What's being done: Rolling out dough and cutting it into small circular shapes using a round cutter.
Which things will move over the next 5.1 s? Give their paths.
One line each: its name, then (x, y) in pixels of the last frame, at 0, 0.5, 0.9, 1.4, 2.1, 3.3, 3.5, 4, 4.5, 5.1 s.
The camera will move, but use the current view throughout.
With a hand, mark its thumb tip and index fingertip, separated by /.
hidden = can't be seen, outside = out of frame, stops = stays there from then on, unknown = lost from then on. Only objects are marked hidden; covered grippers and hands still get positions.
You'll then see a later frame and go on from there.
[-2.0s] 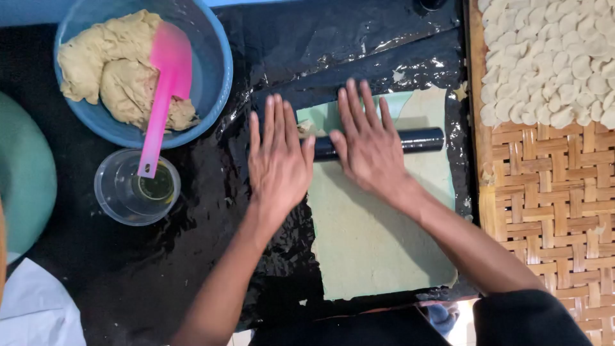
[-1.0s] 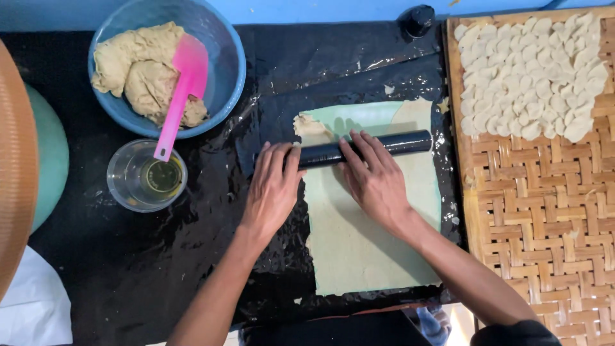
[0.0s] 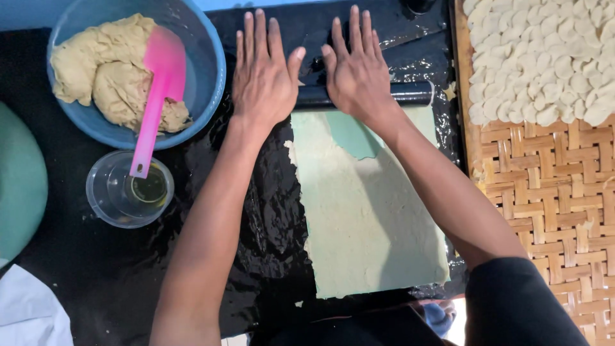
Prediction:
black rolling pin: (336, 96) (330, 89) (332, 38) (303, 53) (283, 94) (318, 124) (320, 117) (318, 97) (319, 120) (312, 73)
left hand: (301, 54)/(271, 22) (290, 116)/(276, 82) (290, 106)/(277, 93) (269, 141)/(264, 124) (254, 185)/(258, 173) (303, 150)/(274, 112) (298, 124)/(263, 94) (297, 116)/(273, 82) (295, 146)/(284, 119) (284, 63)/(264, 67)
right hand: (327, 53)/(336, 22) (351, 12)/outside (352, 82)/(342, 71) (329, 115)/(324, 93) (319, 136)/(305, 133) (333, 126)/(336, 83) (328, 105)/(334, 65) (323, 42)/(334, 4) (333, 115)/(343, 88) (317, 38)/(315, 6)

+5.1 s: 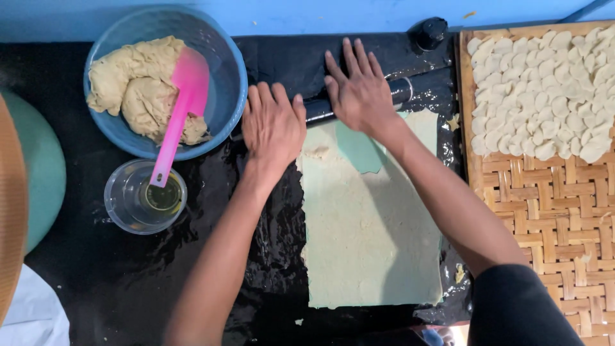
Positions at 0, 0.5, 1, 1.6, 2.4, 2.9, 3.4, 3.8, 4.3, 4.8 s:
black rolling pin: (325, 108) (325, 99) (313, 88) (331, 70) (296, 84) (294, 89) (320, 146) (322, 144) (319, 155) (321, 151)
left hand: (300, 97)/(281, 99) (302, 117)/(289, 92) (298, 119)/(270, 97) (301, 129)/(282, 105) (284, 132)/(272, 123) (285, 135)/(268, 122) (299, 172)/(296, 137) (301, 169)/(302, 129) (303, 203)/(303, 164) (295, 167)/(297, 136)
right hand: (331, 77)/(331, 51) (330, 50)/(343, 47) (345, 115)/(347, 108) (337, 101)/(331, 98) (354, 153)/(347, 149) (329, 148)/(328, 135) (352, 124)/(356, 105) (339, 123)/(350, 86) (350, 179)/(357, 139) (364, 144)/(370, 122)

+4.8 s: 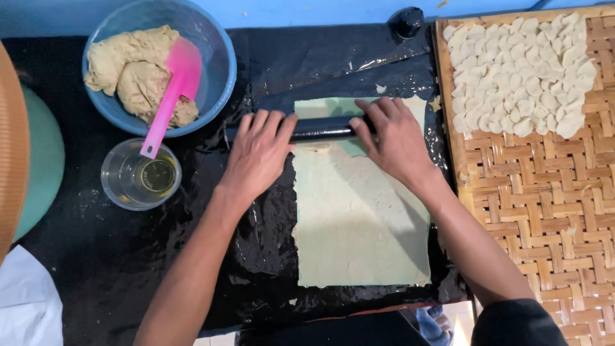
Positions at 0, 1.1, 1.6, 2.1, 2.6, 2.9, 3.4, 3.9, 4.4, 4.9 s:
black rolling pin: (315, 130) (319, 110) (313, 114) (302, 98) (314, 120) (320, 122) (315, 113) (301, 91) (297, 76) (296, 76)
left hand: (291, 147)/(293, 116) (305, 113)/(288, 88) (303, 138)/(289, 106) (292, 95)/(270, 68) (315, 153)/(302, 114) (294, 150)/(292, 121) (302, 135)/(278, 101) (288, 115)/(264, 85) (282, 102)/(255, 101) (283, 103)/(256, 102)
right hand: (356, 121)/(361, 101) (342, 57)/(351, 42) (338, 103)/(343, 79) (318, 73)/(319, 44) (345, 124)/(349, 86) (355, 123)/(361, 98) (332, 105)/(334, 70) (299, 45)/(311, 20) (320, 89)/(326, 90) (315, 118)/(312, 105)

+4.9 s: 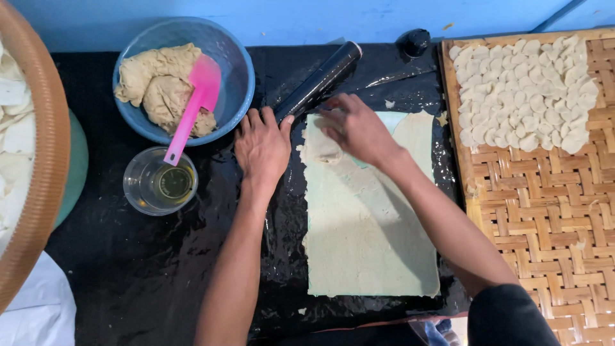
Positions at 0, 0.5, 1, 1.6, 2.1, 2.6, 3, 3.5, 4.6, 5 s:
black rolling pin: (306, 93) (329, 99) (333, 112) (334, 132) (338, 158) (333, 150) (333, 139) (334, 157) (333, 126) (336, 144)
left hand: (293, 117)/(268, 116) (301, 129)/(284, 105) (303, 130)/(308, 100) (294, 155)/(306, 127) (305, 174)/(312, 145) (314, 166)/(303, 131) (318, 113)/(299, 85) (317, 174)/(314, 145) (317, 82)/(291, 62) (324, 137)/(299, 106)
right hand: (324, 131)/(321, 120) (331, 155)/(325, 128) (351, 106)/(360, 80) (364, 148)/(368, 113) (355, 148)/(364, 125) (348, 138)/(348, 108) (351, 99)/(359, 69) (355, 131)/(361, 112) (342, 86)/(353, 67) (343, 136)/(362, 101)

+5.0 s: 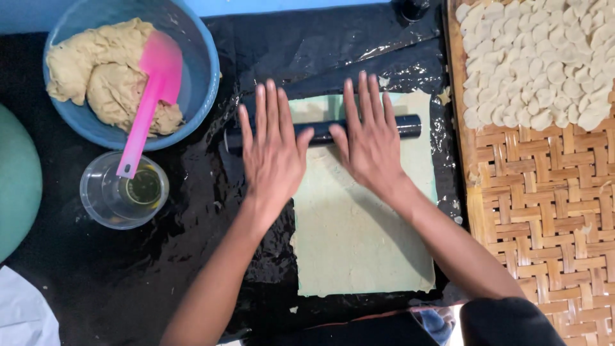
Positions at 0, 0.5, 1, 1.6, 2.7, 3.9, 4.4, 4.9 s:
black rolling pin: (323, 134) (324, 117) (319, 105) (326, 160) (337, 164) (344, 197) (344, 218) (340, 179)
left hand: (309, 127)/(277, 89) (309, 111)/(286, 73) (302, 78)/(276, 46) (291, 196)/(292, 159) (331, 207)/(304, 161) (335, 188)/(308, 149) (329, 236)/(309, 195) (327, 162)/(301, 124)
right hand: (332, 124)/(353, 79) (336, 89)/(349, 49) (335, 59)/(353, 29) (353, 184)/(367, 141) (354, 168)/(370, 125) (348, 194)/(365, 151) (352, 231)/(368, 193) (342, 163)/(357, 123)

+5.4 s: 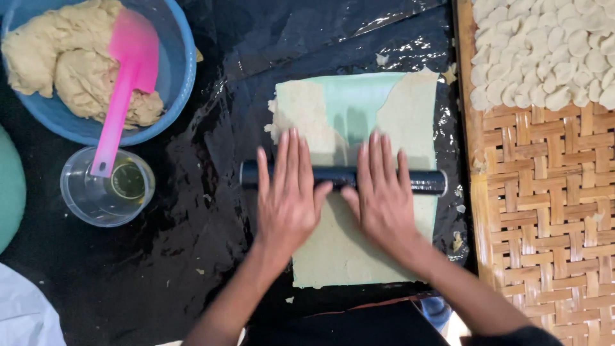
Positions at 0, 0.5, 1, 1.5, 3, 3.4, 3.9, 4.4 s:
black rolling pin: (343, 180) (337, 143) (334, 164) (337, 155) stops
pink plastic spatula: (126, 82) (126, 82) (126, 82) (89, 30) (113, 2) outside (123, 11) outside
left hand: (332, 184)/(300, 140) (333, 96)/(296, 44) (214, 131)/(175, 97) (71, 51)/(79, 42) outside (71, 2)/outside (97, 31)/(92, 33) (79, 28)/(83, 30)
right hand: (342, 189)/(365, 144) (342, 99)/(367, 49) (333, 160)/(354, 110) (334, 161)/(350, 113) stops

